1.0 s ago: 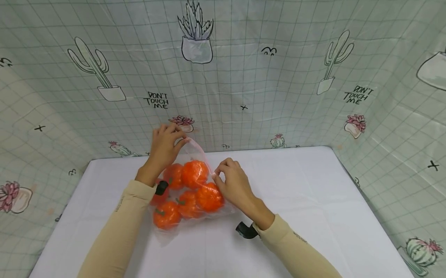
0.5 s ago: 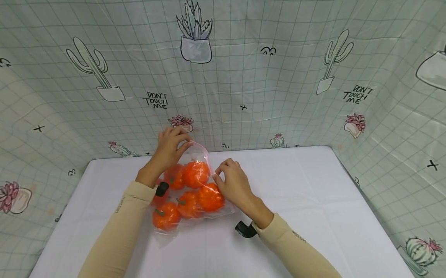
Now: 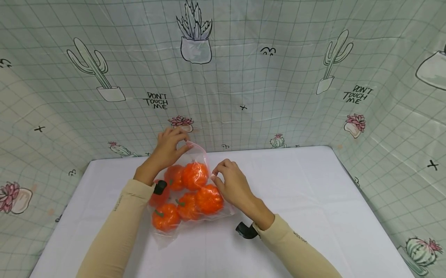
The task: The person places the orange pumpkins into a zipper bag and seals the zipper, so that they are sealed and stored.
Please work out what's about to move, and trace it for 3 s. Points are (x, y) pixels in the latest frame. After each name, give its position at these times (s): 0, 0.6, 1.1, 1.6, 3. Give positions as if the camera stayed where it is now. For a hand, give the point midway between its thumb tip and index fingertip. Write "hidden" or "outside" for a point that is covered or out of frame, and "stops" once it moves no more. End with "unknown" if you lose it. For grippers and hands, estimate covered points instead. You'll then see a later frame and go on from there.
left hand: (193, 145) (194, 144) (193, 143) (193, 144) (185, 139)
right hand: (215, 177) (216, 179) (216, 183) (213, 177) (229, 200)

